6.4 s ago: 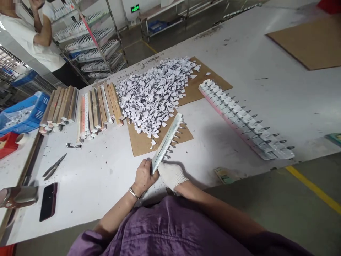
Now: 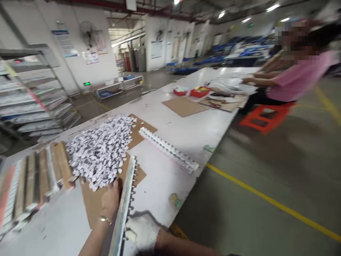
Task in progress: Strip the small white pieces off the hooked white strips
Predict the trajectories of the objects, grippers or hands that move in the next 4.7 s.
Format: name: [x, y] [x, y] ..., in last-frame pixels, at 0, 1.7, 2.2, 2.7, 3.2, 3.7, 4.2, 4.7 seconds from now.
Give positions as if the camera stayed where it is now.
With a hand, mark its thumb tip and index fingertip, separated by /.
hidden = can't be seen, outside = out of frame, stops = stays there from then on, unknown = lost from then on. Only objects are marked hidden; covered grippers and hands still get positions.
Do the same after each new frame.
white strip with metal hooks: [125, 206] [125, 202] [123, 206] [123, 209] [126, 207] [125, 207] [124, 210] [123, 199]
small white piece: hidden [112, 233] [126, 249] outside hidden hidden hidden hidden
left hand: [117, 186]/[117, 184] [112, 234]/[112, 238] [121, 251]/outside outside outside/[117, 247] outside/[120, 245] outside/[119, 240] [123, 236]/[119, 220]
right hand: [126, 235]/[130, 235] [112, 234]/[117, 232] outside outside [136, 254]/outside outside outside [131, 237]/[133, 237]

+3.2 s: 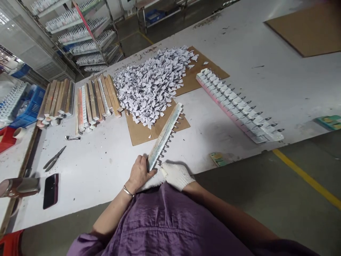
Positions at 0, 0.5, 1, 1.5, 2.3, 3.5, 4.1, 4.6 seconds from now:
white strip with metal hooks: [164, 139] [161, 138] [160, 139] [162, 132] stops
small white piece: hidden hidden hidden hidden [144, 149] [152, 161] [157, 169] [165, 188]
left hand: [154, 168]/[149, 160] [153, 169]/[151, 160] [151, 171]/[151, 157] [155, 156]/[153, 146] [146, 148]/[143, 148] [152, 164]/[151, 164] [156, 169]/[158, 173] [165, 189]/[157, 189]
right hand: [162, 168]/[164, 171] [160, 170]/[161, 171] [158, 170]/[159, 172] [160, 159]/[161, 159] [155, 154]/[148, 147] [156, 166]/[159, 167] [163, 173]/[164, 174] [170, 181]/[174, 188]

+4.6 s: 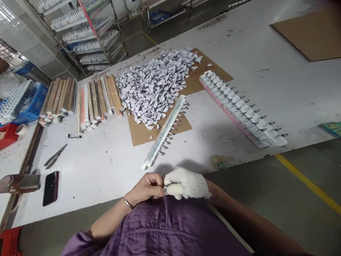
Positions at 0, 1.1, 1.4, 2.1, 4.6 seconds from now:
white strip with metal hooks: [165, 132] [166, 131] [164, 131] [165, 130] [228, 140]
left hand: [165, 190]/[157, 190] [154, 166]/[151, 152] [155, 168]/[151, 153] [154, 141]/[150, 143] [188, 175]/[186, 174]
right hand: [170, 183]/[174, 190] [155, 167]/[158, 160] [155, 166]/[158, 161] [165, 157]/[160, 145] [246, 175]/[244, 170]

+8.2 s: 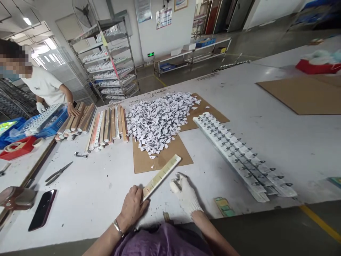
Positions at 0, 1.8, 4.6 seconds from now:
left hand: [146, 200]/[144, 194] [156, 191]/[150, 196] [170, 174]/[169, 165]

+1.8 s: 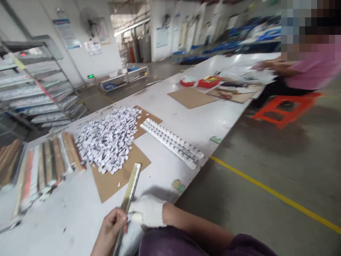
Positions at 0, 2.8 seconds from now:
left hand: [127, 215]/[124, 225] [140, 187]/[136, 179]

